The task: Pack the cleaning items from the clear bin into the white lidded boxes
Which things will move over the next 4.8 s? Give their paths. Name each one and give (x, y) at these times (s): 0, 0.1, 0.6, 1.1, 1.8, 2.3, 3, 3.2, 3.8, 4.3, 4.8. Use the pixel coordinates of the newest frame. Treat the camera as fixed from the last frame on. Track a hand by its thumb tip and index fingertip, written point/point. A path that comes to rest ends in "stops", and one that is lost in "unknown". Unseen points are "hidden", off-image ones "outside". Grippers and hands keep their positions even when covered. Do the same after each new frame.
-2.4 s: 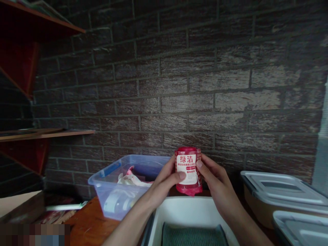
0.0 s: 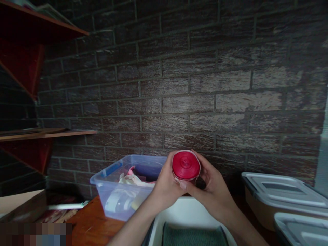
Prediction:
red roll of trash bags: (186, 167) (187, 169) (188, 174) (189, 170) (187, 170) (187, 175) (185, 172) (186, 174) (188, 173) (187, 183) (179, 181)
left hand: (193, 183)/(187, 155) (189, 183)/(186, 156) (189, 183)/(188, 157) (195, 188)/(184, 149) (188, 163)/(186, 152) (180, 159)/(194, 163) (182, 160)/(196, 168) (181, 160)/(191, 162) (194, 174)/(187, 153) (193, 191)/(196, 164) (179, 177)/(183, 158)
right hand: (183, 186)/(190, 151) (183, 188)/(191, 151) (184, 190)/(190, 152) (182, 191)/(195, 148) (197, 164)/(194, 152) (198, 160)/(193, 157) (199, 160)/(194, 157) (199, 161)/(194, 155) (201, 161)/(198, 152) (195, 170)/(198, 153) (189, 221)/(188, 164)

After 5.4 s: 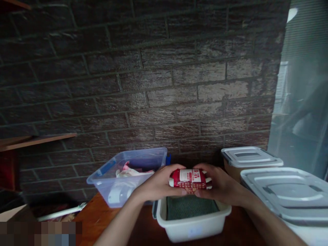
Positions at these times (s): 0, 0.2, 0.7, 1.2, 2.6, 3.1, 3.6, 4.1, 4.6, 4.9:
red roll of trash bags: (189, 180) (189, 183) (190, 188) (191, 192) stops
left hand: (188, 194)/(189, 172) (188, 197)/(187, 181) (187, 199)/(189, 186) (184, 200)/(190, 186) (185, 193)/(187, 193) (188, 201)/(190, 189) (181, 198)/(191, 182) (188, 198)/(191, 186) (187, 197)/(189, 189) (184, 199)/(189, 188)
right hand: (198, 193)/(194, 173) (198, 199)/(192, 182) (197, 199)/(194, 183) (198, 194)/(194, 188) (201, 186)/(199, 193) (200, 191)/(197, 191) (202, 192)/(193, 187) (201, 190)/(195, 189) stops

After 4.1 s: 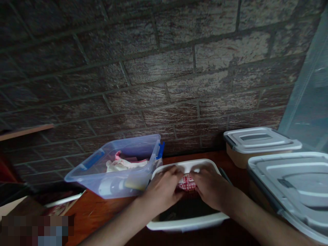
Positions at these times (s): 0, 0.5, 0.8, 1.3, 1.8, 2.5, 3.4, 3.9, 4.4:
yellow and green sponge: (135, 184) (135, 184) (135, 184) (135, 184) (135, 184) (135, 184) (135, 184) (135, 184) (137, 160)
left hand: (183, 193)/(187, 179) (181, 192)/(185, 182) (178, 194)/(184, 181) (178, 202)/(183, 181) (176, 194)/(184, 176) (182, 201)/(185, 179) (129, 152)/(136, 149) unknown
right hand: (199, 184)/(192, 181) (198, 184)/(192, 181) (197, 186)/(192, 181) (199, 188)/(193, 180) (196, 186)/(192, 181) (196, 190)/(193, 180) (140, 145)/(138, 148) (137, 166)/(139, 160) (134, 154)/(136, 149)

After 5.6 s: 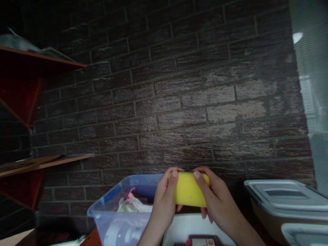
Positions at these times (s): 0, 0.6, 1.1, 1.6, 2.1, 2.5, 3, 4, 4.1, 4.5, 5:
yellow and green sponge: (191, 189) (191, 182) (191, 184) (192, 185) (193, 186) (195, 187) (191, 190) (189, 190) (190, 190) (189, 188) (189, 187)
left hand: (179, 170)/(183, 171) (195, 191)/(183, 167) (176, 179)/(182, 171) (186, 186)/(182, 173) (166, 182)/(183, 175) (172, 178)/(186, 174) (176, 179)/(180, 173) (172, 174)/(183, 173) (172, 175)/(184, 174) (173, 177)/(182, 170) (170, 180)/(188, 179)
right hand: (195, 174)/(191, 174) (198, 178)/(195, 165) (193, 191)/(191, 169) (192, 186)/(192, 168) (210, 168)/(195, 171) (215, 165)/(196, 171) (204, 168)/(194, 169) (203, 170)/(195, 168) (204, 169)/(195, 171) (200, 172)/(195, 177) (206, 169)/(196, 175)

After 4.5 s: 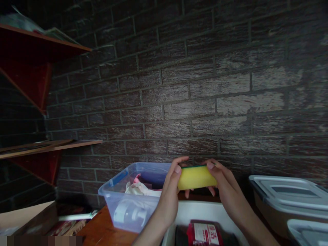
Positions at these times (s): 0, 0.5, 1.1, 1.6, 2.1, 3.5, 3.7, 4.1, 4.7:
yellow and green sponge: (197, 178) (198, 177) (190, 172) (193, 179) (198, 179) (202, 184) (205, 185) (205, 183) (213, 193)
left hand: (180, 165)/(188, 160) (176, 168)/(194, 169) (173, 161)/(181, 162) (177, 177)/(183, 168) (198, 187)/(193, 166) (187, 171)/(194, 166) (188, 169)/(198, 168) (185, 175)/(198, 162) (204, 215)/(198, 174)
right hand: (209, 162)/(201, 168) (214, 160)/(202, 166) (234, 167)/(196, 156) (209, 166)/(198, 159) (201, 183)/(202, 158) (220, 163)/(208, 164) (224, 163)/(211, 162) (215, 162)/(210, 164) (227, 200)/(225, 174)

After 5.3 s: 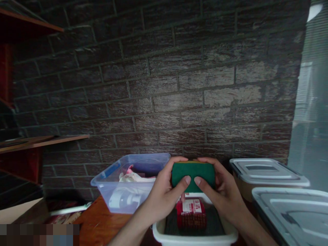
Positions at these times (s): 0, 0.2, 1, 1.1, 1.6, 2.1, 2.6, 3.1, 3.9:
yellow and green sponge: (193, 176) (196, 174) (187, 174) (187, 174) (186, 166) (184, 168) (184, 170) (184, 176) (181, 162)
left hand: (189, 178)/(187, 161) (190, 173)/(189, 161) (176, 172)/(179, 159) (175, 172)/(178, 158) (179, 174)/(177, 157) (173, 174)/(171, 170) (171, 174)/(169, 173) (169, 185)/(165, 184) (169, 159)/(173, 152)
right hand: (199, 179)/(201, 162) (200, 176)/(201, 161) (197, 175)/(193, 159) (198, 177)/(193, 159) (192, 176)/(193, 154) (195, 176)/(192, 167) (195, 177)/(196, 173) (200, 184)/(199, 184) (191, 164)/(190, 154)

